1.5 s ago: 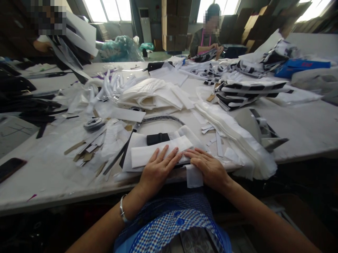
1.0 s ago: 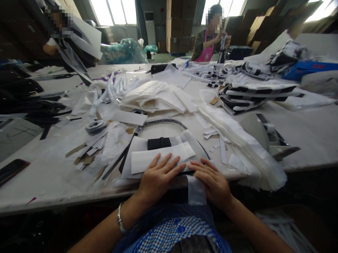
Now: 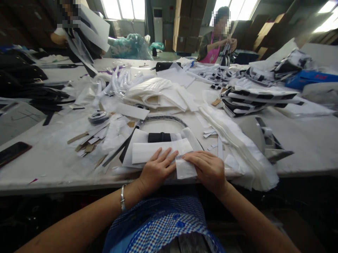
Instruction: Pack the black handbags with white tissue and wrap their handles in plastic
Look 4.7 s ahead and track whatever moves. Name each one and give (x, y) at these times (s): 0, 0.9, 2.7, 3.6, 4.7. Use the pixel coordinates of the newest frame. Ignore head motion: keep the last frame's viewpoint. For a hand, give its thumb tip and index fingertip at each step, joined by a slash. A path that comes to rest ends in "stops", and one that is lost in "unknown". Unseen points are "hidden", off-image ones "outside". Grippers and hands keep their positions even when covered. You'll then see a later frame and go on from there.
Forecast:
translucent white wrapping strip: (185, 167) (181, 153) (183, 151) (182, 151) (180, 151)
right hand: (193, 160)/(184, 159) (179, 149)/(181, 150) (287, 129)/(282, 132) (289, 163)/(284, 165) (180, 147)/(186, 145)

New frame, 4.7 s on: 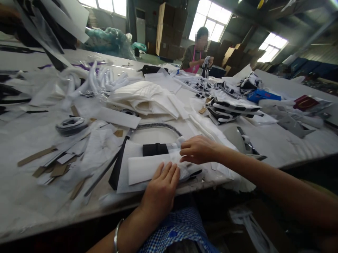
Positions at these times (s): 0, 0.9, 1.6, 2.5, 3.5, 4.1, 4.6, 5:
black handbag with white padding: (155, 165) (155, 165) (155, 165) (156, 165) (163, 159) (162, 154) (164, 153) (165, 152)
translucent white wrapping strip: (181, 164) (178, 162) (180, 163) (180, 165) (184, 159) (186, 149) (189, 148) (190, 148)
left hand: (171, 184)/(180, 169) (176, 184)/(180, 173) (174, 186)/(181, 171) (139, 189)/(149, 172) (140, 185)/(153, 171) (148, 186)/(157, 170) (147, 182)/(158, 168) (148, 182)/(159, 168)
right hand: (181, 161)/(186, 157) (171, 156)/(174, 147) (171, 158)/(165, 145) (179, 170)/(172, 158) (157, 208)/(158, 198) (165, 197)/(166, 188) (237, 154)/(233, 145) (235, 148)/(230, 148)

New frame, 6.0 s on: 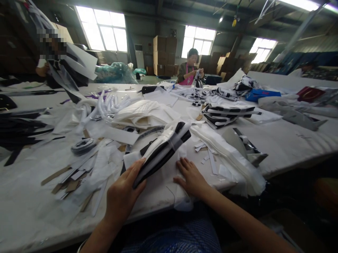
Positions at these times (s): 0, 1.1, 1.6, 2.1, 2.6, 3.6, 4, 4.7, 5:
black handbag with white padding: (160, 150) (161, 169) (163, 171) (163, 171) (167, 168) (169, 168) (170, 168) (169, 169) (167, 170)
translucent white wrapping strip: (173, 141) (178, 163) (178, 164) (178, 164) (182, 163) (185, 164) (185, 165) (184, 164) (181, 162)
translucent white wrapping strip: (182, 188) (143, 148) (144, 141) (144, 148) (152, 171) (159, 182) (161, 208) (166, 212) (167, 219)
left hand: (143, 176)/(143, 159) (151, 192)/(161, 182) (150, 195)/(161, 184) (152, 197)/(162, 187) (151, 197)/(160, 188) (152, 195)/(157, 181) (151, 195)/(157, 181) (150, 194)/(158, 184) (151, 195)/(157, 184)
right hand: (174, 178)/(174, 163) (148, 147)/(153, 144) (143, 142)/(147, 141) (145, 142)/(145, 143) (165, 181)/(153, 183) (184, 208)/(170, 203) (173, 215)/(163, 216) (177, 232)/(165, 231) (182, 181)/(172, 175)

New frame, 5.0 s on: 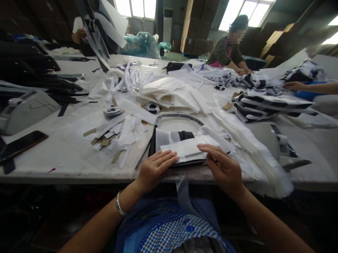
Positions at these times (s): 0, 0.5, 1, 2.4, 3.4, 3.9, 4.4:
translucent white wrapping strip: (184, 191) (184, 191) (184, 191) (184, 191) (184, 191) (183, 180) (189, 192)
right hand: (205, 161)/(197, 153) (184, 155)/(178, 156) (186, 154)/(182, 154) (183, 158)/(179, 156) (186, 162)/(181, 159) (196, 186)/(184, 181) (195, 191)/(184, 187)

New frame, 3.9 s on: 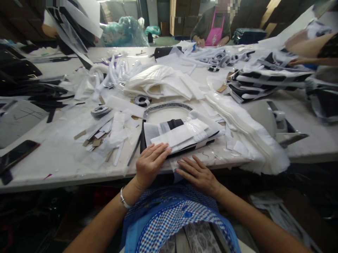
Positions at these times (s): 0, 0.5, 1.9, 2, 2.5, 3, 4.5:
translucent white wrapping strip: (176, 170) (180, 181) (169, 143) (169, 144) (171, 141) stops
right hand: (191, 174)/(178, 170) (188, 179)/(176, 176) (171, 138)/(171, 134) (170, 136)/(170, 131) (254, 113)/(256, 108) (305, 107)/(308, 104) (308, 161)/(286, 156)

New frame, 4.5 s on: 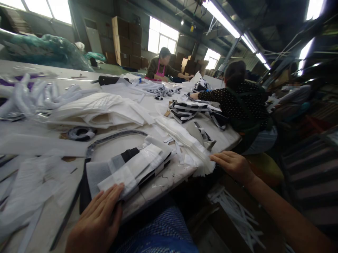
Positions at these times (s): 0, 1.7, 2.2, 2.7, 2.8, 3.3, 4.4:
translucent white wrapping strip: (124, 179) (118, 177) (119, 178) (118, 178) (119, 179) stops
left hand: (118, 204)/(122, 185) (109, 205)/(121, 186) (111, 205)/(120, 186) (113, 204)/(121, 186) (113, 204)/(120, 186) (113, 203)/(121, 186) (116, 207)/(126, 191)
right hand: (217, 159)/(209, 159) (132, 156)/(124, 211) unknown

